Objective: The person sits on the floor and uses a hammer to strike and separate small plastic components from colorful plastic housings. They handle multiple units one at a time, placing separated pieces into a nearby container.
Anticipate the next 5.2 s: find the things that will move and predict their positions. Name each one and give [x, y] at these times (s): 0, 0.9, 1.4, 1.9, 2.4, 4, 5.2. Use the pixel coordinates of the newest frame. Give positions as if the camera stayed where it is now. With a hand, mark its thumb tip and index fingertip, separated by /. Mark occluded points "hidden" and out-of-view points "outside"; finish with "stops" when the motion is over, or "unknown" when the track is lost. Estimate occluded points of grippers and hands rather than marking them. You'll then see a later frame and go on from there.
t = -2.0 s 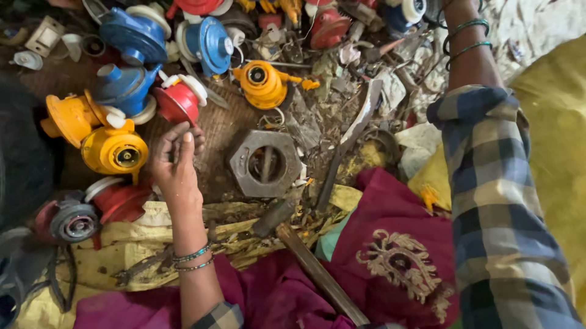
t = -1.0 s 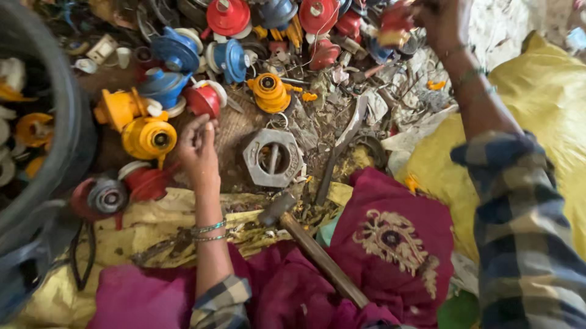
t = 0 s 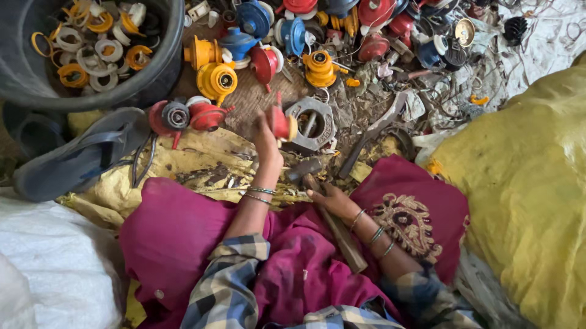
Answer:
red gas regulator housing: [281, 123] [291, 123] [293, 121] [293, 119] [294, 117] [296, 117] [290, 119]
wooden-handled hammer: [330, 210] [328, 209] [341, 154] [358, 146] [341, 146] [318, 149] [359, 148]
left hand: [255, 107]/[265, 107] [275, 102]/[281, 107] [280, 100]/[287, 108] [282, 99]/[286, 102] [280, 96]/[283, 99] [285, 100]/[288, 103] [280, 100]/[264, 90]
right hand: [308, 190]/[314, 190] [314, 198]/[310, 198] [332, 167]/[349, 150] [352, 159]/[367, 141] [340, 157]/[350, 143] [326, 146]/[334, 138] [356, 154]/[351, 152]

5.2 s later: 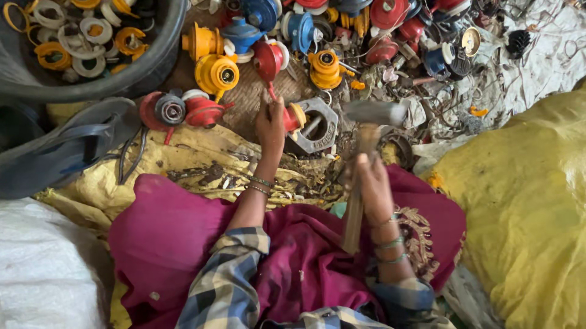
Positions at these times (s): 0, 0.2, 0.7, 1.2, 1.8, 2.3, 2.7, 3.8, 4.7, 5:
wooden-handled hammer: [363, 160] [347, 167] [333, 161] [337, 156] [347, 159] [496, 184] [347, 153] [330, 157] [403, 140] [328, 156]
left hand: [280, 99]/[264, 86] [287, 101]/[271, 83] [287, 98]/[287, 108] [286, 100]/[277, 91] [284, 102]/[269, 86] [285, 102]/[267, 84] [282, 102]/[268, 84] [281, 102]/[270, 83] [282, 99]/[270, 83] [277, 102]/[278, 104]
right hand: [356, 162]/[351, 158] [338, 168]/[343, 160] [321, 159]/[335, 148] [336, 158]/[345, 151] [334, 148]/[346, 140] [410, 173]/[421, 159] [336, 159]/[345, 158] [316, 150]/[331, 147] [380, 155]/[388, 138] [319, 152]/[331, 149]

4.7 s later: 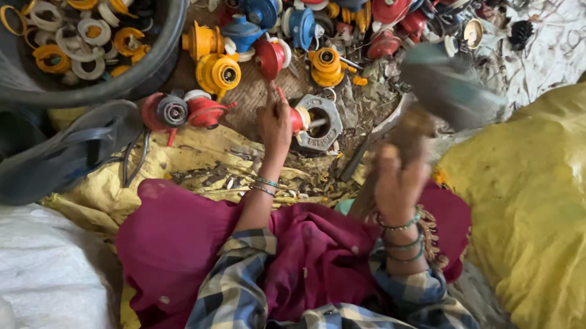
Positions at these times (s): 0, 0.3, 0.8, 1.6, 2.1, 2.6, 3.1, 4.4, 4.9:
wooden-handled hammer: [407, 137] [331, 154] [392, 142] [338, 156] [348, 154] [336, 168] stops
left hand: [284, 97]/[271, 81] [279, 99]/[279, 102] [283, 100]/[269, 81] [284, 98]/[282, 104] [285, 101]/[278, 91] [274, 94]/[269, 86] [278, 97]/[276, 82] [277, 100]/[284, 97] [284, 102]/[287, 102]
right hand: [385, 152]/[393, 136] [323, 150]/[334, 146] [362, 145]/[373, 132] [331, 149]/[342, 138] [341, 152]/[350, 143] [330, 159]/[335, 164] [326, 161]/[328, 163] stops

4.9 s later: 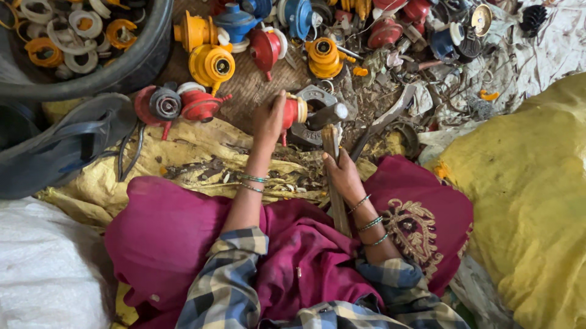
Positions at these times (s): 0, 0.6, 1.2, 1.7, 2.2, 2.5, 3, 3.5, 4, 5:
wooden-handled hammer: [334, 163] [427, 148] [423, 137] [346, 152] [323, 149] [394, 137] [335, 139] [331, 144] [449, 138] [337, 148]
left hand: [282, 94]/[286, 94] [276, 89]/[280, 97] [271, 88]/[278, 94] [267, 87]/[275, 99] [267, 88]/[271, 96] [267, 89]/[271, 97] [274, 89]/[273, 92] [272, 89]/[270, 91] [279, 92]/[278, 98] [281, 93]/[283, 98]
right hand: [324, 154]/[328, 154] [389, 166]/[396, 149] [402, 163]/[404, 146] [338, 149]/[346, 142] [325, 146]/[336, 134] [378, 150]/[384, 142] [326, 143]/[338, 138] [334, 143]/[344, 137] [399, 157]/[421, 135] [340, 152]/[346, 142]

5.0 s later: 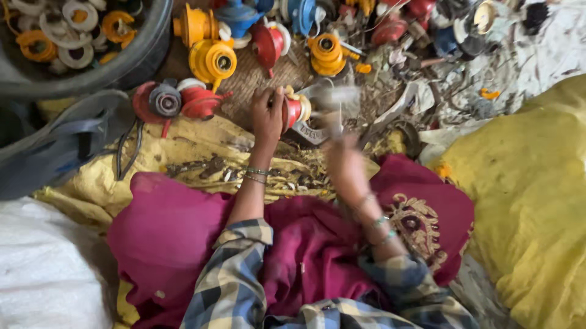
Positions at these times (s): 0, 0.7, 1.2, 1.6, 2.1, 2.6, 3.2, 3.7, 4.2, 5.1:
red gas regulator housing: [291, 111] [291, 112] [282, 107] [283, 106] [290, 98] [292, 103] [308, 116] [304, 119] [268, 99] [284, 94]
wooden-handled hammer: [338, 144] [358, 157] [341, 158] stops
cream plastic ring: hidden [317, 118] [316, 114] [331, 112] [312, 140] hidden hidden hidden hidden hidden
left hand: [282, 89]/[284, 94] [273, 82]/[281, 96] [250, 76]/[269, 89] [250, 70]/[269, 85] [254, 64]/[273, 83] [259, 70]/[277, 85] [326, 105]/[317, 105] [282, 81]/[297, 93] [237, 78]/[249, 81] [249, 73]/[268, 76]
right hand: [341, 149]/[347, 139] [360, 136]/[349, 143] [314, 115]/[320, 90] [332, 107]/[337, 92] [309, 131]/[302, 121] [338, 115]/[339, 95] [366, 132]/[370, 121] [332, 130]/[335, 110] [321, 116]/[321, 95] outside

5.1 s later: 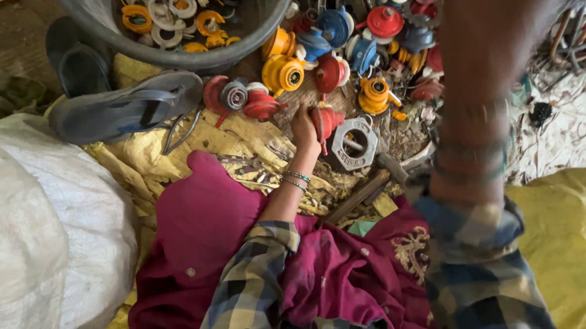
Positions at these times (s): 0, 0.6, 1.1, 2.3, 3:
red gas regulator housing: [326, 122] [346, 143] [337, 148] [327, 120] [334, 134]
left hand: [301, 96]/[316, 103] [367, 141]/[358, 142] [340, 122]/[336, 131] [305, 92]/[320, 95] [325, 104]/[334, 108]
right hand: outside [421, 163]/[430, 152] [391, 166]/[397, 157] [377, 97]/[384, 89] [358, 167]/[364, 145]

